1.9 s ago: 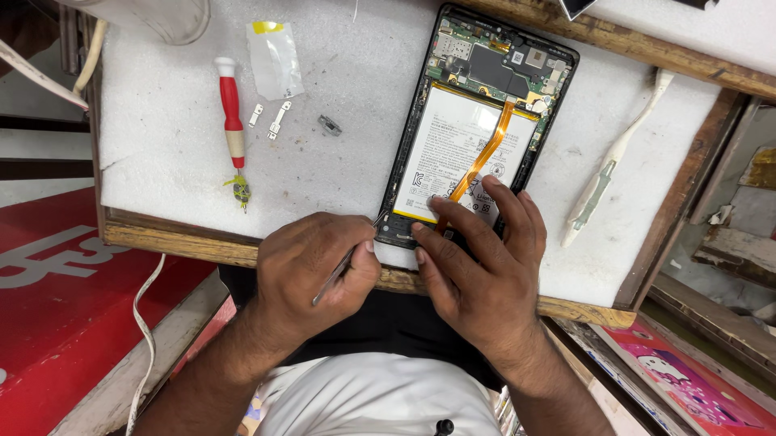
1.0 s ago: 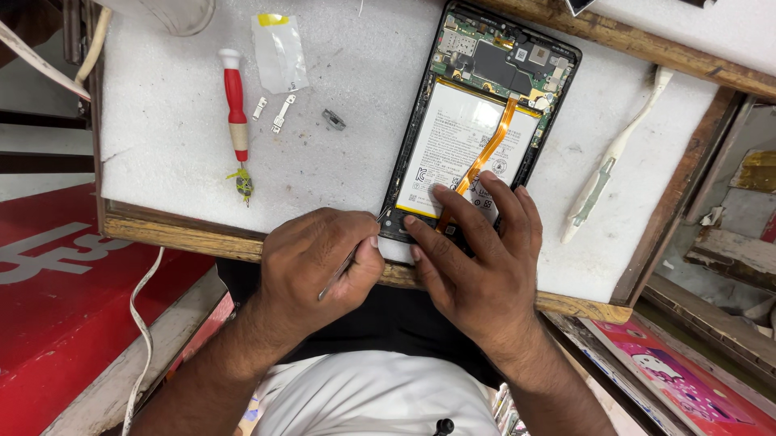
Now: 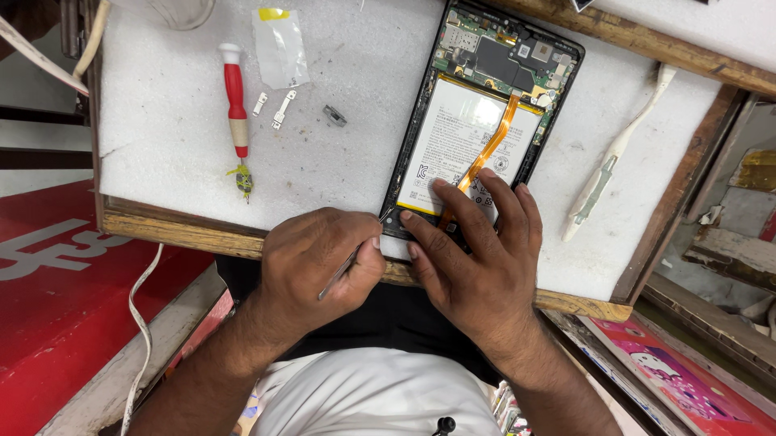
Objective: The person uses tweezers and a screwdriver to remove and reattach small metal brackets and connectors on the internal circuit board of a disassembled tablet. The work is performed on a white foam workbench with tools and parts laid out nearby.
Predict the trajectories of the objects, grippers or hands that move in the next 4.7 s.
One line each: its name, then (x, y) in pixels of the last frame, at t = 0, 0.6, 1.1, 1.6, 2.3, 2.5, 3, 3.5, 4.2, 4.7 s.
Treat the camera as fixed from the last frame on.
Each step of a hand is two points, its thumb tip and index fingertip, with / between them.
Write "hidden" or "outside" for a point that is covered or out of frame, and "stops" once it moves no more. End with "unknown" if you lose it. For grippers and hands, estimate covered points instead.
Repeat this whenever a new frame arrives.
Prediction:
curved metal tweezers: (350, 258) (353, 247) (356, 295) (366, 310) (357, 318) (365, 317) (366, 315) (349, 319) (402, 293) (407, 283)
left hand: (369, 234)/(370, 227) (372, 224)/(373, 216) (375, 274)/(373, 267) (385, 283)/(387, 281) (382, 291)/(379, 284) (384, 293)/(381, 289) (384, 292)/(385, 286) (366, 300)/(366, 299) (395, 313)/(396, 303) (400, 301)/(401, 295)
right hand: (406, 247)/(408, 218) (407, 243)/(407, 217) (406, 272)/(407, 244) (414, 284)/(418, 254) (410, 290)/(415, 260) (415, 294)/(419, 263) (416, 293)/(420, 262) (428, 294)/(425, 277) (437, 288)/(429, 276) (482, 290)/(454, 271)

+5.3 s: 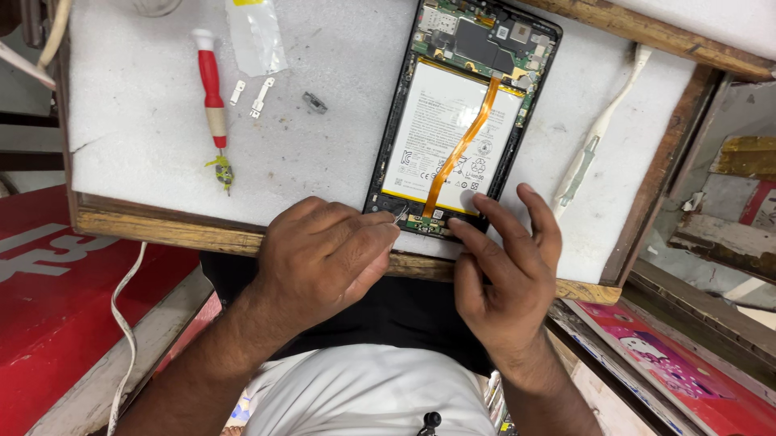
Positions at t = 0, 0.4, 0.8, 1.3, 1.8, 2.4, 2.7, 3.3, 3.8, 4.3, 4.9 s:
curved metal tweezers: (395, 220) (439, 225) (453, 215) (423, 259) (447, 215) (457, 202) (454, 224) (467, 262) (488, 263) (496, 223) (519, 219)
left hand: (390, 245)/(390, 229) (415, 249)/(417, 236) (425, 244)/(429, 230) (412, 252)/(418, 243) (432, 226)/(444, 212) (451, 214)/(447, 213) (451, 228)/(436, 238) (458, 255)/(456, 246) (471, 253)/(471, 245) (473, 229)/(471, 229) (480, 227)/(484, 225)
right hand: (477, 251)/(457, 224) (483, 246)/(473, 219) (486, 236)/(480, 216) (478, 243)/(478, 227) (473, 230)/(483, 213) (484, 223)/(487, 205) (483, 235)/(489, 218) (491, 258)/(494, 242) (497, 260)/(502, 245) (497, 248)/(504, 231) (507, 244)/(511, 227)

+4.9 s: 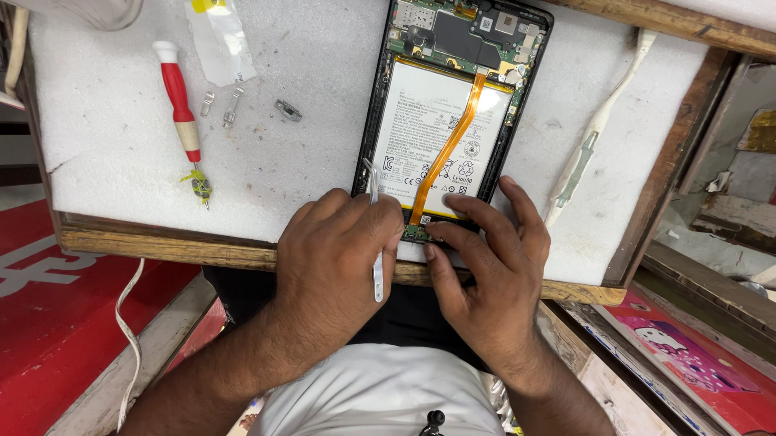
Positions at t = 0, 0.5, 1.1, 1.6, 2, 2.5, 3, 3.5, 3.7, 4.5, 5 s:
curved metal tweezers: (376, 231) (380, 253) (360, 270) (353, 301) (344, 321) outside outside stops
red and white screwdriver: (183, 116) (183, 116) (183, 116) (183, 116) (183, 116) (183, 116) (183, 116) (146, 111) (248, 60) (191, 70) (191, 70)
small dark metal bracket: (287, 110) (287, 110) (287, 110) (287, 110) (287, 110) (287, 110) (287, 110) (287, 110) (287, 110) (269, 131) hidden
left hand: (392, 233)/(388, 232) (390, 254)/(395, 242) (385, 276)/(369, 273) (369, 310)/(365, 290) (360, 329)/(363, 300) outside (23, 256)/outside outside (68, 178)/(77, 139) (168, 210)/(169, 194) (268, 319)/(268, 304)
right hand: (433, 247)/(433, 230) (439, 248)/(440, 238) (429, 260)/(408, 248) (413, 284)/(396, 268) (410, 298)/(401, 284) (377, 318)/(368, 305) (381, 337)/(376, 323) (380, 345)/(371, 334) (379, 351)/(370, 340) (383, 365)/(370, 350) (432, 354)/(404, 332)

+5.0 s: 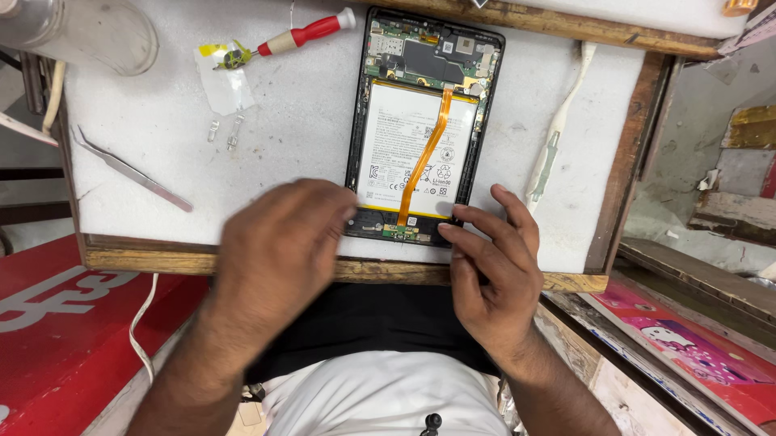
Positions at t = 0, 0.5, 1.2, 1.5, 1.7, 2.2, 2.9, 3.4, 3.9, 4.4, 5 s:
small dark metal bracket: hidden hidden hidden (402, 234) (406, 232) hidden hidden (403, 231) (335, 215) (258, 198) (277, 178)
left hand: (346, 214)/(349, 197) (386, 238)/(391, 216) (379, 238)/(390, 217) (377, 236)/(387, 215) (376, 235)/(387, 216) (379, 232)/(386, 212) (387, 227)/(390, 213) (388, 226)/(389, 209) (356, 215)/(353, 211) (249, 192)/(242, 189) (170, 149)/(158, 143)
right hand: (468, 251)/(445, 231) (442, 245)/(425, 224) (426, 240)/(412, 223) (424, 237)/(412, 221) (420, 233)/(414, 217) (421, 233)/(414, 219) (419, 230)/(412, 215) (417, 232)/(408, 220) (419, 235)/(407, 218) (409, 240)/(403, 221) (423, 223)/(417, 212)

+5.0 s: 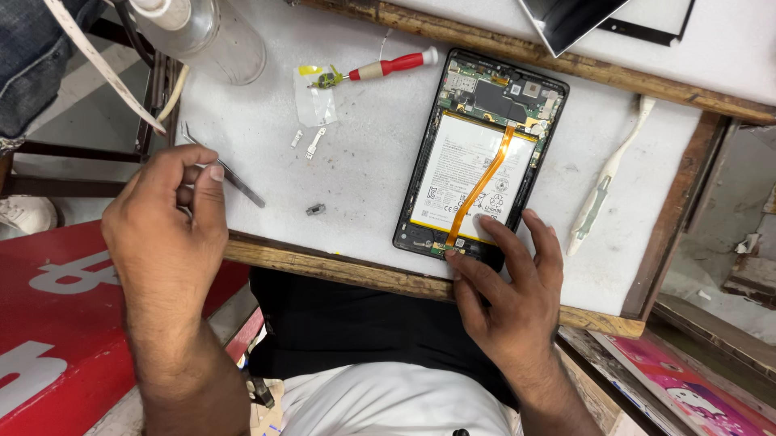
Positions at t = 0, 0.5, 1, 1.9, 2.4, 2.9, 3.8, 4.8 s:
red and white screwdriver: (377, 69) (377, 69) (378, 88) (328, 132) (344, 142) (449, 192) (455, 200) (489, 239)
left hand: (217, 167)/(206, 159) (303, 182)/(299, 169) (349, 81)/(351, 62) (333, 139)/(280, 90) (338, 154)/(281, 115) (427, 226)/(409, 181) (428, 226)/(412, 189) (468, 279)/(492, 279)
right hand: (461, 272)/(456, 260) (459, 281)/(452, 261) (447, 267)/(444, 253) (457, 255)/(453, 240) (458, 253)/(454, 237) (459, 253)/(455, 233) (458, 257)/(455, 238) (452, 263)/(459, 245)

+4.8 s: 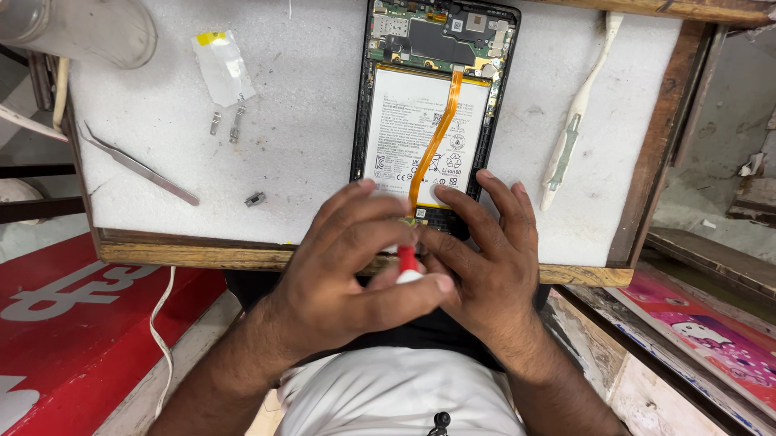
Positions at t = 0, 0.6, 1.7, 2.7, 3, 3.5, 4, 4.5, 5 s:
red and white screwdriver: (407, 257) (399, 252) (405, 254) (405, 258) (404, 252) (413, 257) (409, 250) (236, 218) (242, 109)
left hand: (422, 281)/(444, 284) (423, 271)/(438, 269) (418, 271)/(441, 265) (419, 273)/(438, 274) (416, 264)/(443, 267) (428, 269)/(456, 276) (421, 255)/(446, 263) (248, 219)/(229, 177) (265, 107)/(186, 58)
right hand: (416, 253)/(423, 232) (416, 251)/(421, 232) (423, 254)/(430, 239) (522, 405)/(534, 405) outside outside outside (527, 337)/(511, 345) (488, 212)/(494, 220)

